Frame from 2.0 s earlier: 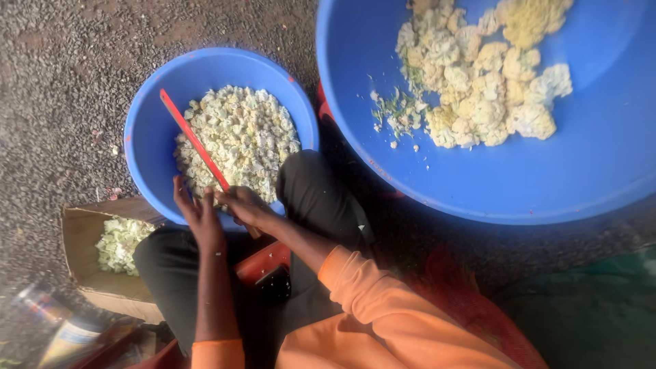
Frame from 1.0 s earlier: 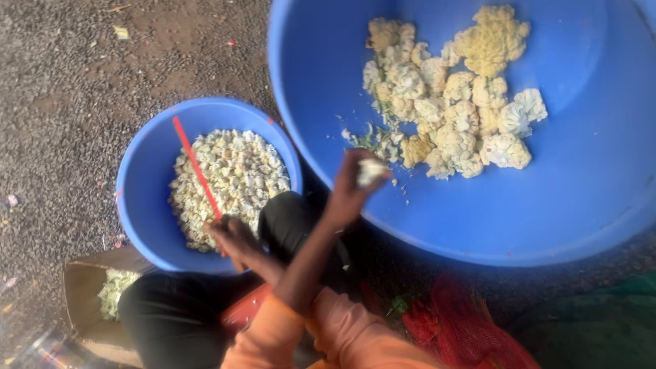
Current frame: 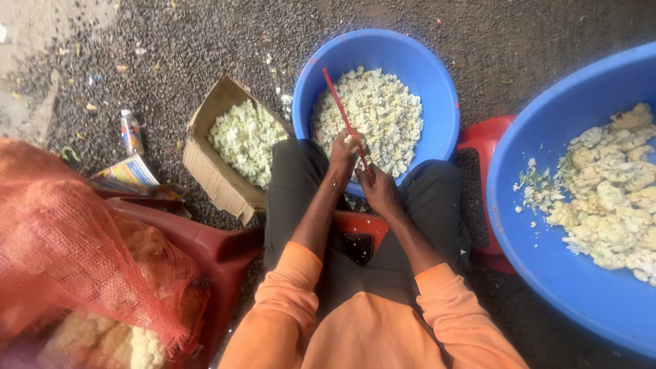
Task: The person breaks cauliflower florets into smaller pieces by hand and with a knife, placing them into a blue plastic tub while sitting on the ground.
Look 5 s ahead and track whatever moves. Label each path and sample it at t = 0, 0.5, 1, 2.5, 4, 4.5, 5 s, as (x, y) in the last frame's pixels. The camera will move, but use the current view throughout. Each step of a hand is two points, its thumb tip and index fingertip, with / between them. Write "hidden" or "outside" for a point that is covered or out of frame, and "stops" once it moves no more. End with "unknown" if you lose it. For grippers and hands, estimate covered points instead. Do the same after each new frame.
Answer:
long red knife: (346, 123) (351, 115) (359, 69) (350, 110) (393, 86) (392, 99) (380, 93)
small white cauliflower floret: (353, 142) (353, 137) (342, 128) (351, 137) hidden hidden hidden
large cream cauliflower floret: hidden hidden hidden hidden hidden (532, 213) (526, 172)
left hand: (348, 131)/(355, 133) (363, 136)/(360, 119) (334, 124)/(339, 117) (343, 127)/(358, 122) (546, 233)/(561, 210) (525, 234)/(536, 202) (531, 195)/(529, 166)
right hand: (358, 172)/(367, 177) (358, 170)/(362, 178) (343, 134)/(348, 121) (356, 159)/(365, 163) (373, 139)/(370, 147) (375, 141)/(369, 146) (377, 143)/(370, 147)

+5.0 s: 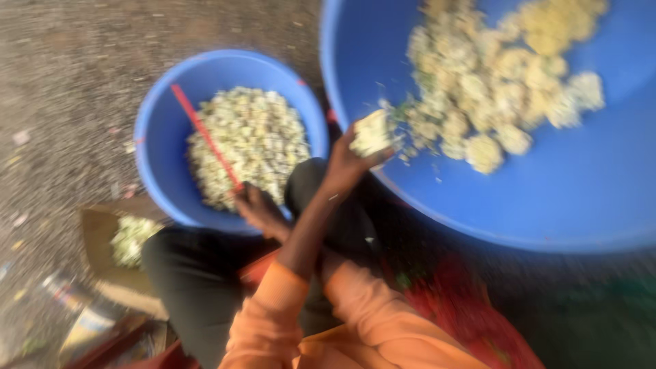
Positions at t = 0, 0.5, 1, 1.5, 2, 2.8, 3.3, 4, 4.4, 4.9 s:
long red knife: (208, 141) (195, 172) (182, 204) (213, 155) (203, 175) (209, 159) (217, 144) (202, 158) (212, 131) (189, 182)
large cream cauliflower floret: (371, 134) (215, 221) (220, 218) (236, 211) (224, 203) (224, 202) (212, 201) (216, 201) (228, 191) (217, 200)
left hand: (386, 155)/(373, 125) (191, 215)/(206, 202) (220, 205)/(222, 198) (230, 199)/(236, 196) (211, 197)/(219, 189) (222, 195)/(228, 189) (207, 201)/(206, 184) (204, 189)/(215, 187) (216, 191)/(216, 189) (219, 189)/(216, 188)
right hand: (240, 186)/(239, 191) (234, 223)/(242, 217) (240, 221)/(253, 214) (242, 201)/(252, 197) (241, 210)/(250, 208) (239, 208)/(250, 199) (244, 199)/(244, 193) (231, 211)/(241, 217) (228, 201)/(238, 193) (229, 221)/(247, 225)

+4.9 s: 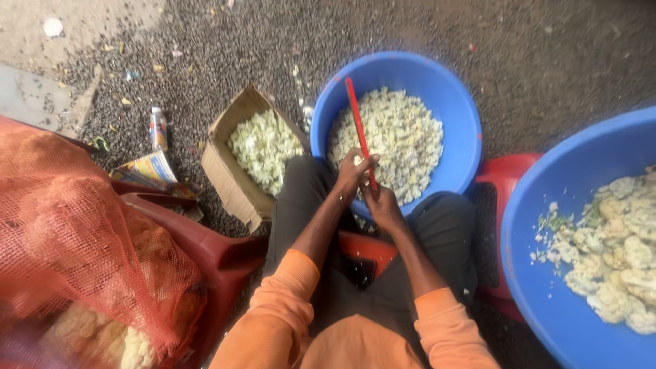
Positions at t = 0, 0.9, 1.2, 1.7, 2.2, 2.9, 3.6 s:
long red knife: (361, 135) (341, 128) (347, 134) (359, 93) (420, 97) (431, 124) (359, 132)
large cream cauliflower floret: (364, 164) (363, 170) (359, 169) (355, 146) (361, 150) (373, 164) (367, 160)
left hand: (377, 158)/(369, 155) (362, 147)/(367, 161) (337, 141)/(362, 140) (333, 138)/(360, 135) (375, 154)/(341, 124) (379, 168)/(379, 152) (374, 159)/(370, 151)
right hand: (364, 187)/(369, 200) (362, 192)/(368, 197) (361, 190)/(365, 195) (343, 162)/(354, 153) (399, 164)/(412, 150) (393, 180)/(404, 170) (367, 194)/(372, 203)

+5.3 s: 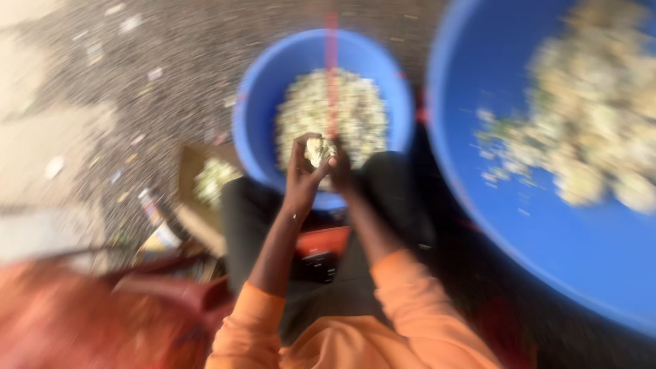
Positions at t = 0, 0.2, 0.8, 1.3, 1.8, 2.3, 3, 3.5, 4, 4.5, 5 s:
long red knife: (332, 82) (321, 89) (260, 134) (268, 129) (248, 149) (244, 145) (282, 120) (262, 135) (267, 129) (308, 98) (320, 98)
medium cream cauliflower floret: (320, 152) (285, 166) (266, 162) (272, 163) (261, 161) (249, 162) (238, 146) (278, 154) (271, 158) (290, 166) (296, 164)
left hand: (335, 159)/(317, 137) (271, 157)/(275, 153) (270, 156)/(266, 150) (253, 155)/(267, 147) (257, 154)/(267, 151) (241, 163)/(253, 147) (235, 149)/(234, 138) (263, 146)/(280, 139) (269, 149)/(280, 144) (295, 163)/(290, 154) (289, 160)/(294, 142)
right hand: (322, 154)/(320, 146) (326, 153)/(321, 150) (286, 185)/(293, 194) (292, 182)/(291, 181) (279, 194)/(292, 194) (281, 192)/(292, 194) (300, 179)/(305, 182) (287, 185)/(299, 187) (289, 183)/(298, 187) (304, 162)/(311, 168) (306, 156)/(312, 155)

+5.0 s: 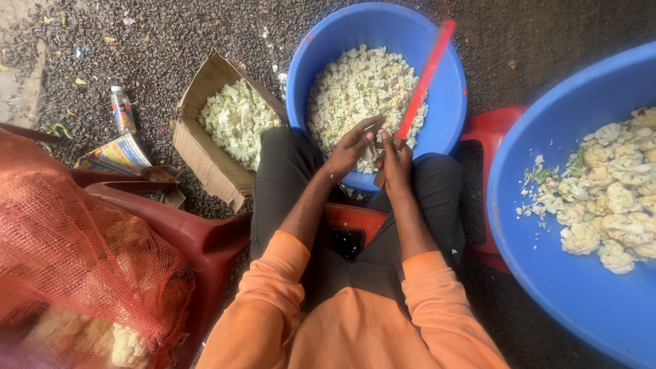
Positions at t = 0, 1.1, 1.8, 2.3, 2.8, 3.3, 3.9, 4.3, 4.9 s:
long red knife: (422, 87) (347, 98) (339, 100) (363, 90) (322, 95) (332, 100) (396, 92) (428, 91) (417, 93)
medium cream cauliflower floret: (371, 139) (346, 125) (347, 128) (340, 126) (338, 125) (337, 123) hidden hidden hidden
left hand: (368, 133)/(377, 117) (351, 118)/(351, 110) (361, 127)/(361, 118) (339, 119)/(344, 103) (344, 112)/(351, 112) (349, 115)/(351, 113) (349, 126)/(329, 102) (537, 204)/(544, 188) (541, 208)/(552, 186)
right hand: (383, 135)/(382, 137) (353, 152)/(358, 156) (349, 156)/(356, 160) (359, 148)/(354, 157) (344, 158)/(351, 157) (343, 157)/(351, 161) (375, 142)/(367, 146) (389, 134)/(381, 143) (380, 137)/(380, 149)

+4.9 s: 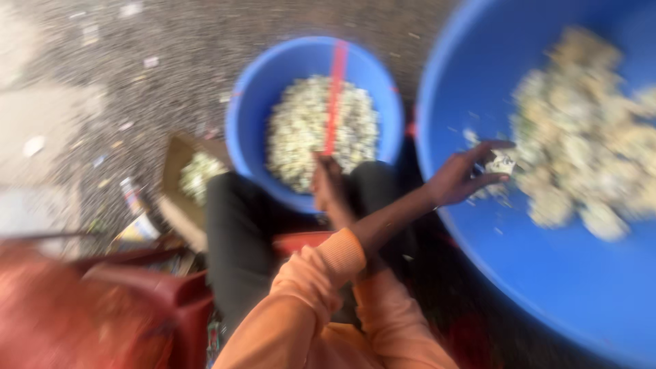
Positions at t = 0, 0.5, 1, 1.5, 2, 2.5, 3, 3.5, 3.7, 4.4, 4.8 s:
long red knife: (334, 103) (278, 107) (234, 151) (233, 149) (261, 129) (289, 101) (267, 110) (272, 112) (273, 113) (279, 117) hidden
small white cauliflower floret: (501, 162) (252, 169) (248, 158) (246, 167) (255, 169) (284, 152) hidden hidden hidden hidden hidden
round cauliflower floret: (550, 207) (550, 207) (550, 207) (550, 207) (550, 207) (550, 207) (550, 207) (550, 207) (550, 207) (534, 199) (402, 177)
left hand: (491, 179)/(495, 151) (238, 161)/(255, 148) (237, 156)/(254, 145) (247, 159)/(250, 156) (251, 158)/(253, 137) (284, 154)/(283, 143) (185, 164)/(141, 168) (341, 173)/(338, 157) (477, 193)/(479, 179) (526, 221)/(534, 179) (399, 166)/(408, 153)
right hand: (314, 155)/(320, 166) (291, 168)/(289, 169) (266, 196)/(274, 191) (265, 198)/(273, 192) (283, 189)/(295, 196) (282, 168)/(288, 165) (276, 169)/(285, 157) (294, 185)/(295, 173) (286, 188)/(289, 186) (287, 176)/(294, 176) (276, 190)/(281, 189)

